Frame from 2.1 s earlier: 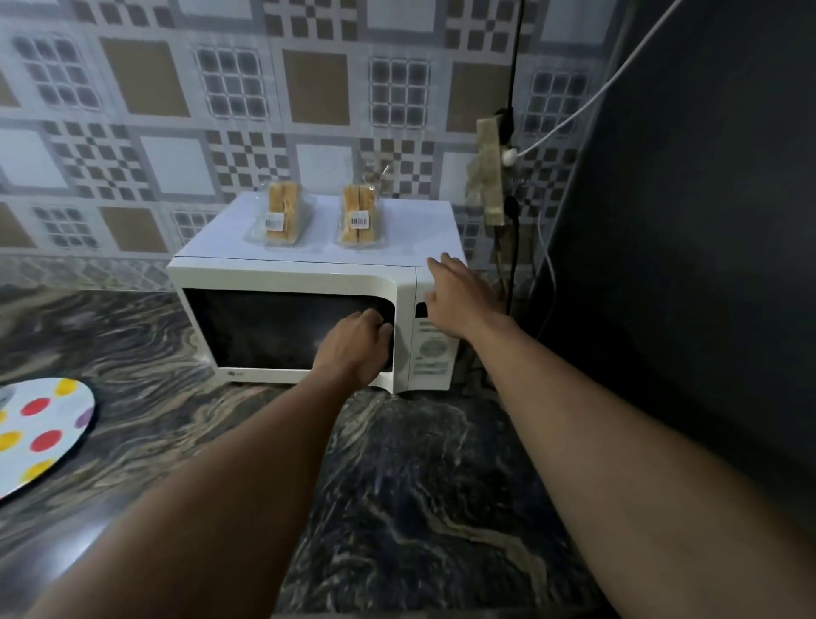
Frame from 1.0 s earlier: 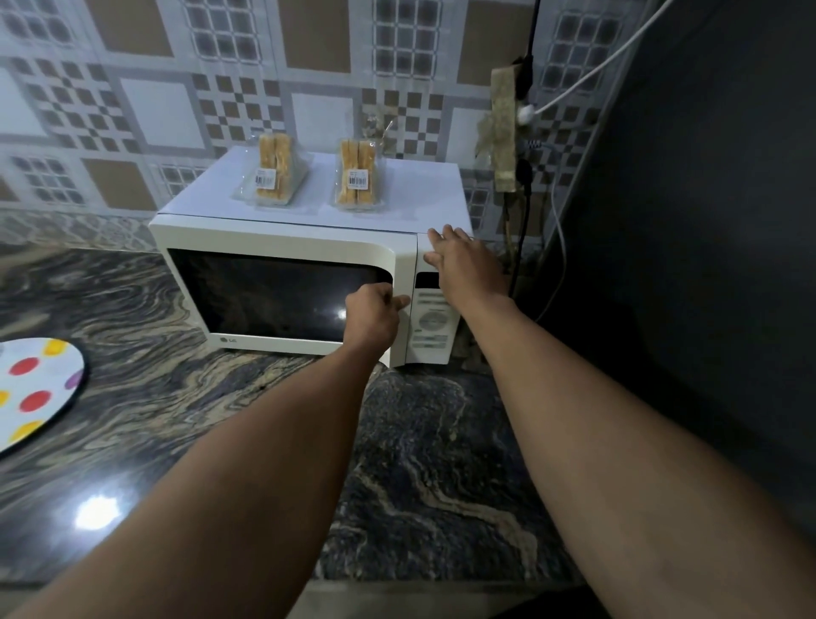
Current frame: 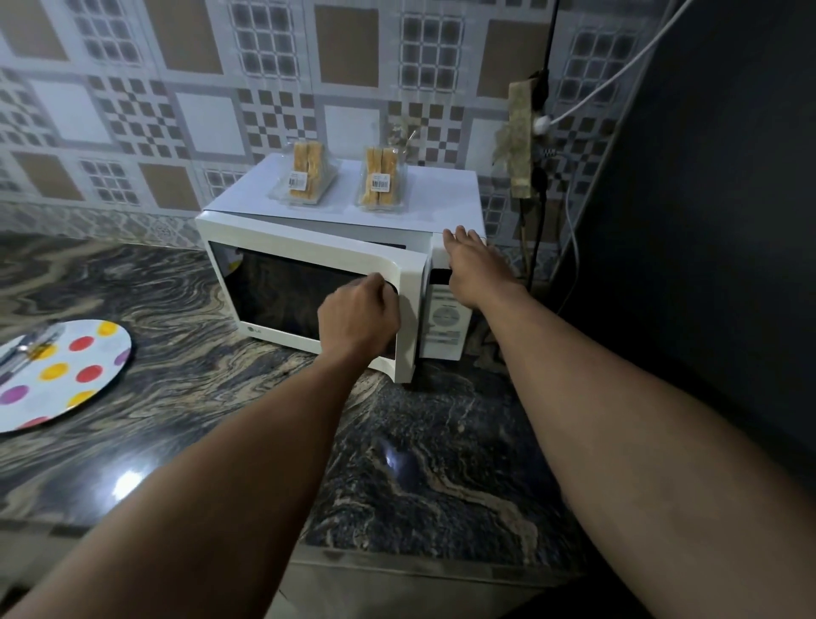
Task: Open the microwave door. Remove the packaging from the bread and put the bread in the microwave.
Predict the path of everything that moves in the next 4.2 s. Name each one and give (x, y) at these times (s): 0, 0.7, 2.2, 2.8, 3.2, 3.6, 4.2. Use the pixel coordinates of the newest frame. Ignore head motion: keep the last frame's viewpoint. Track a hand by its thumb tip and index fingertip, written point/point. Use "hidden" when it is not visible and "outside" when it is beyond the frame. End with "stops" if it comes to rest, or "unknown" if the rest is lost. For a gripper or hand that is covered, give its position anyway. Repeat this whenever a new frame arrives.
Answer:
white microwave door with dark window: (306, 294) (298, 319) (169, 354) (121, 352) stops
triangular bread sandwich: (306, 171) (306, 171) (306, 171) (306, 171) (306, 171) (309, 164) (286, 173)
clear plastic sandwich container: (302, 177) (302, 177) (302, 177) (302, 177) (302, 177) (308, 167) (284, 175)
left hand: (386, 283)/(380, 302) (356, 260)/(345, 268) (189, 273)/(160, 239) (230, 238)/(219, 201) (299, 176)/(253, 135) (331, 193)/(280, 166) (311, 204)/(265, 185)
right hand: (469, 266)/(451, 221) (406, 248)/(406, 239) (347, 265)/(369, 220) (360, 223)/(381, 195) (348, 180)/(407, 155) (351, 198)/(398, 181) (342, 218)/(401, 196)

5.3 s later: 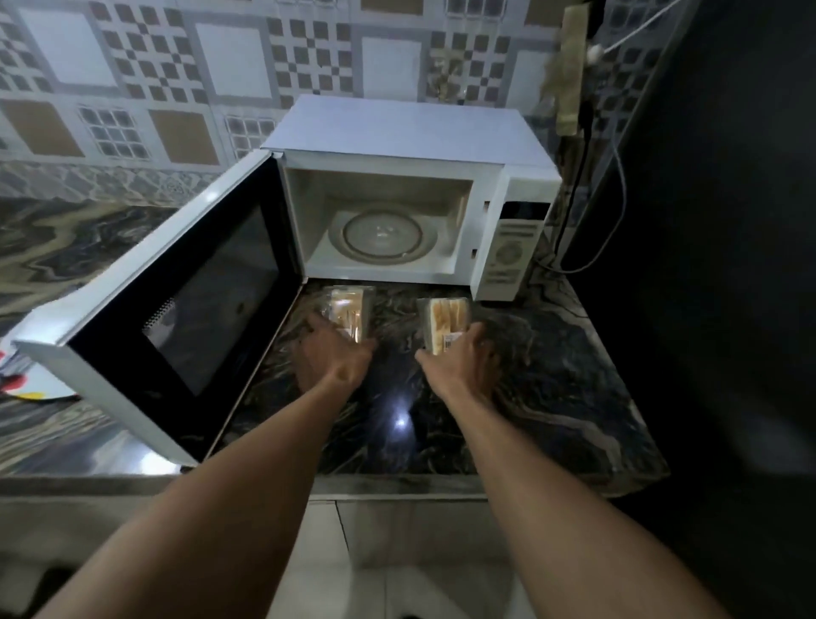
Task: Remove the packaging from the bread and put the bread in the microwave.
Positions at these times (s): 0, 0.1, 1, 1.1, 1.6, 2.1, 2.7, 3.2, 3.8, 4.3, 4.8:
triangular bread sandwich: (447, 324) (446, 334) (441, 339) stops
triangular bread sandwich: (345, 314) (345, 324) (334, 333) (333, 332) (331, 340) stops
clear plastic sandwich container: (446, 327) (446, 337) (440, 342) (441, 341) (443, 350) (441, 347) (444, 348) (445, 346) (443, 346) (444, 342) (444, 335)
clear plastic sandwich container: (344, 315) (344, 325) (334, 333) (333, 332) (330, 344) stops
left hand: (373, 337)/(321, 323) (374, 347)/(324, 333) (361, 360)/(312, 343) (364, 359)/(307, 338) (402, 382)/(406, 384) (424, 393)/(421, 388) (436, 395)/(429, 382) (433, 392)/(433, 393) (432, 388)/(434, 388) (428, 395)/(434, 391) (415, 327)/(411, 285)
right hand: (416, 350)/(472, 330) (416, 358)/(470, 339) (406, 363)/(463, 343) (405, 358)/(465, 340) (449, 391)/(446, 382) (440, 381)/(439, 388) (451, 376)/(449, 385) (451, 374)/(449, 382) (455, 375)/(451, 382) (457, 358)/(458, 366) (452, 306)/(449, 308)

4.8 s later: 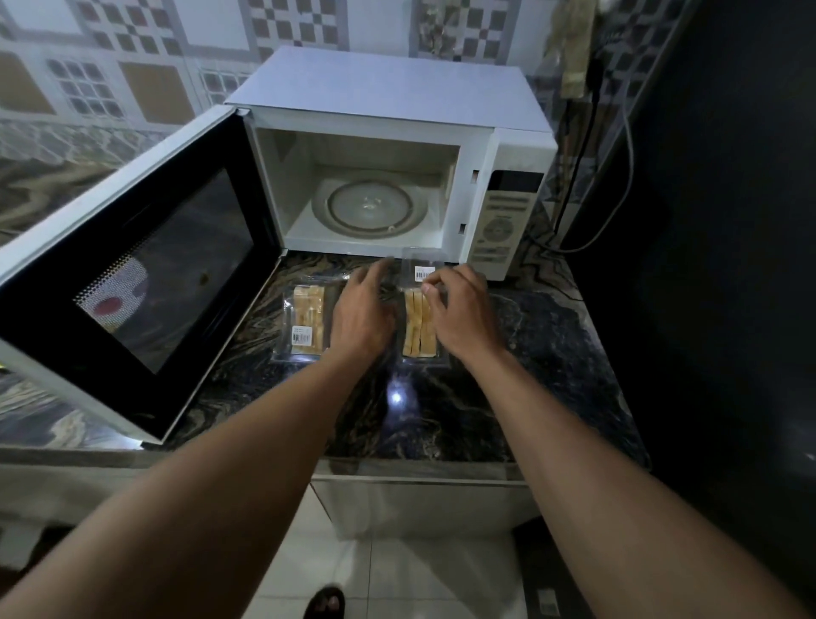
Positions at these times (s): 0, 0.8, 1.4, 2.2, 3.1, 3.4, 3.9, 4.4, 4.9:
triangular bread sandwich: (420, 322) (420, 314) (421, 309) (422, 306) (461, 314) (477, 306) (467, 256) (411, 198) (399, 189)
clear plastic sandwich container: (421, 315) (422, 294) (422, 282) (419, 280) (415, 318) (412, 324) (416, 322) (415, 312) (415, 312)
left hand: (390, 306)/(387, 261) (398, 254)/(409, 245) (401, 259)/(407, 238) (396, 263)/(405, 243) (384, 292)/(399, 264) (382, 311)/(397, 283) (380, 336)/(398, 309) (376, 326)/(376, 300) (385, 282)/(379, 260)
right hand: (428, 285)/(426, 287) (408, 322)/(438, 312) (405, 322)/(430, 323) (408, 315)/(433, 320) (451, 330)/(475, 330) (465, 323)/(494, 320) (456, 274)/(484, 271) (402, 214)/(430, 211) (386, 197)/(406, 201)

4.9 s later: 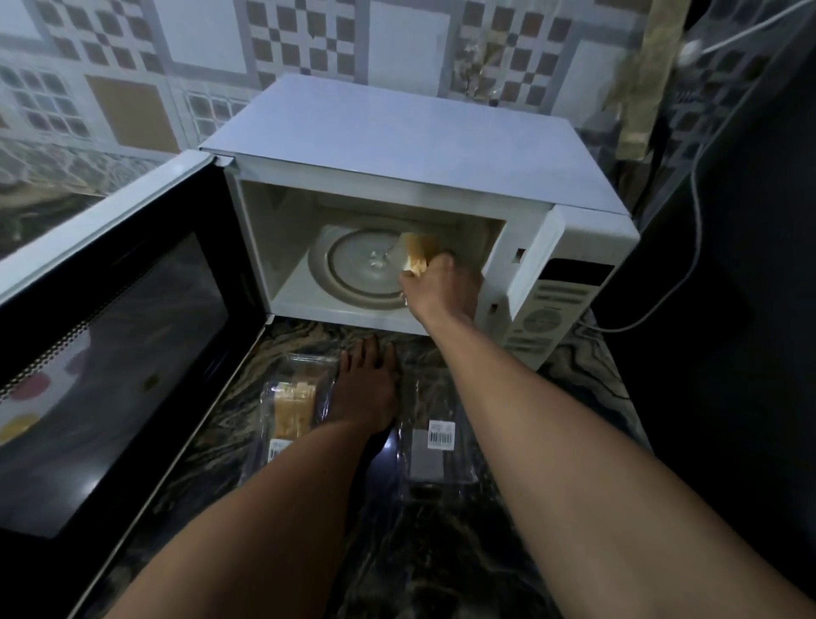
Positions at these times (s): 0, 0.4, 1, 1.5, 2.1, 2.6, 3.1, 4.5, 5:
triangular bread sandwich: (418, 255) (405, 249) (403, 248) (403, 255) stops
clear plastic sandwich container: (289, 416) (289, 416) (289, 416) (289, 416) (289, 416) (299, 419) (303, 414) (293, 412) (300, 398)
left hand: (393, 367)/(386, 335) (392, 365)/(388, 333) (395, 368)/(390, 339) (383, 427)/(387, 408) (335, 549)/(344, 534) (247, 499)/(235, 479) (272, 499)/(266, 473) (245, 426)/(244, 380) (264, 351)/(276, 339)
right hand: (402, 268)/(426, 272) (390, 257)/(412, 258) (394, 259)/(417, 261) (425, 312)/(433, 300) (363, 405)/(365, 386) (278, 512)/(275, 515) (283, 492)/(276, 497) (288, 399)/(290, 401) (310, 416)/(332, 392)

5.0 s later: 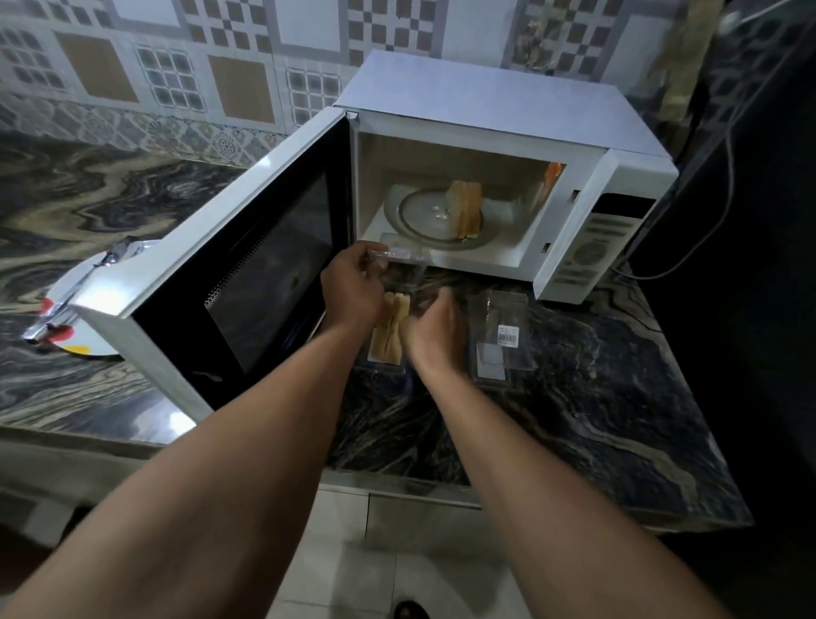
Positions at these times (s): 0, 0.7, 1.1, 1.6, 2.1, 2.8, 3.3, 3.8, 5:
triangular bread sandwich: (389, 328) (392, 311) (397, 309) (435, 310) (450, 285) (470, 227) (441, 196) (432, 188) (434, 205)
clear plastic sandwich container: (391, 310) (391, 283) (391, 284) (374, 314) (381, 323) (369, 327) stops
left hand: (377, 261)/(386, 252) (371, 248)/(380, 235) (367, 254)/(376, 240) (341, 278)/(354, 257) (364, 307)/(374, 276) (438, 329)/(450, 306) (447, 315)/(438, 301) (447, 322)/(444, 298) (437, 399)/(449, 384)
right hand: (412, 310)/(425, 296) (373, 320)/(395, 321) (375, 320)/(398, 322) (417, 320)/(437, 322) (429, 297)/(449, 302) (454, 235)/(471, 236) (428, 204)/(441, 208) (438, 186)/(432, 190) (431, 281)/(438, 277)

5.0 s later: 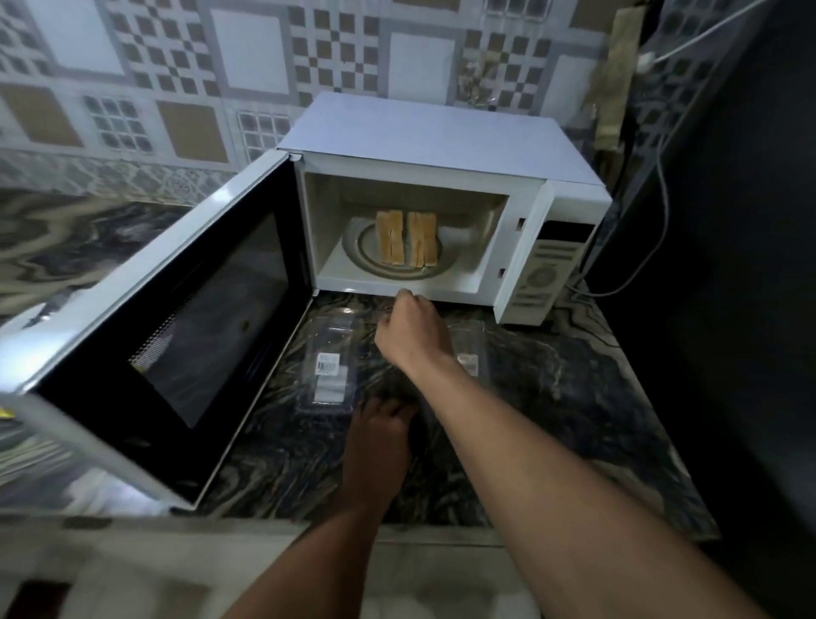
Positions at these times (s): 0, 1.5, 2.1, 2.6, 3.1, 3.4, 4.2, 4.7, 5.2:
clear plastic sandwich container: (468, 355) (468, 355) (468, 355) (468, 355) (468, 355) (468, 355) (458, 375) (456, 372) (453, 368)
clear plastic sandwich container: (329, 364) (341, 364) (341, 363) (339, 364) (353, 366) stops
left hand: (402, 434)/(414, 416) (313, 391)/(318, 391) (311, 396)/(317, 394) (313, 394)/(314, 391) (367, 350)/(370, 352) (438, 358)/(431, 368) (436, 418)/(443, 419) (442, 403)/(440, 412) (378, 394)/(310, 370)
right hand: (387, 314)/(394, 310) (347, 398)/(348, 402) (342, 411)/(344, 411) (335, 398)/(347, 407) (423, 350)/(425, 344) (484, 365)/(492, 343) (478, 408)/(472, 406) (482, 407)/(479, 406) (410, 398)/(491, 363)

